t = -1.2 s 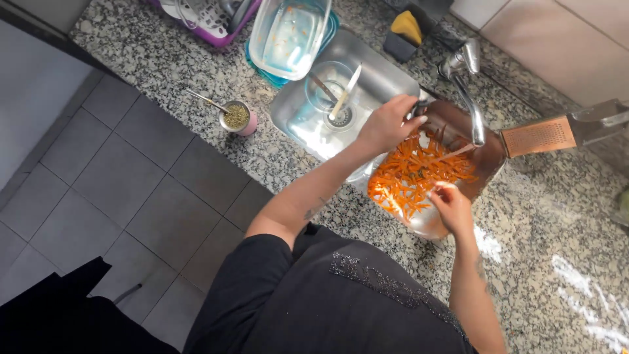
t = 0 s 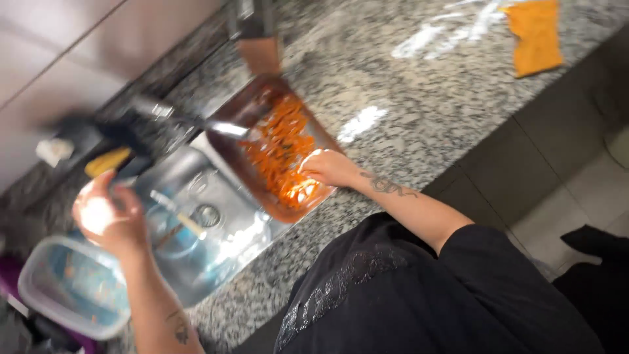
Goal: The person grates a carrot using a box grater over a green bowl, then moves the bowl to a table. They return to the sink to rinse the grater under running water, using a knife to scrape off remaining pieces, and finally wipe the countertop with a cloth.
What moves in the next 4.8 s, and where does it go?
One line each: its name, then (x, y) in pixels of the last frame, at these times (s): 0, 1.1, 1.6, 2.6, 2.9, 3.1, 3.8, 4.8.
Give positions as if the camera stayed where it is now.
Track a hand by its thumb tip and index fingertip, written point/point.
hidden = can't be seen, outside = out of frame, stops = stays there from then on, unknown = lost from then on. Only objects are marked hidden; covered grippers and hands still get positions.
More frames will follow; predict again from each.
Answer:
orange cleaning cloth: (536, 37) outside outside (362, 133) (368, 180) (325, 209) (428, 148) (409, 133)
left hand: (111, 190)/(110, 174) (307, 220)/(305, 208) (313, 244)/(312, 231) (320, 264)/(322, 250) (310, 277)/(312, 263) (304, 286)/(307, 273) (339, 223)/(348, 209) (359, 206)/(360, 193)
right hand: (305, 175)/(301, 174) (385, 8)/outside (295, 18)/outside (341, 158)/(328, 145) (346, 197)/(341, 173) (311, 231)/(297, 212) (399, 179)/(384, 168) (371, 139)/(352, 148)

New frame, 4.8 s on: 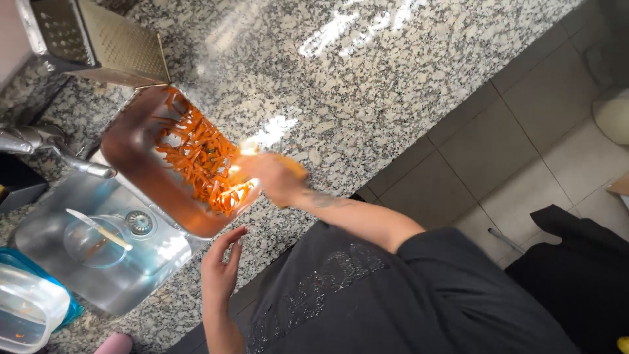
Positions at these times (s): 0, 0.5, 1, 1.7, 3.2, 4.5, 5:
orange cleaning cloth: (272, 174) (433, 99) (262, 215) (261, 35) (231, 115) (285, 83) (348, 149)
metal box grater: (98, 44) (98, 44) (98, 44) (98, 44) (167, 171) (126, 50) (126, 50)
left hand: (240, 241)/(245, 225) (227, 250)/(231, 234) (219, 246)/(224, 230) (157, 149)/(92, 131) (160, 195)/(91, 195) (226, 211)/(218, 192) (230, 292)/(228, 273)
right hand: (258, 164)/(237, 174) (448, 82)/(449, 70) (269, 211)/(227, 223) (239, 35)/outside (224, 140)/(219, 135) (295, 98)/(288, 89) (346, 156)/(341, 136)

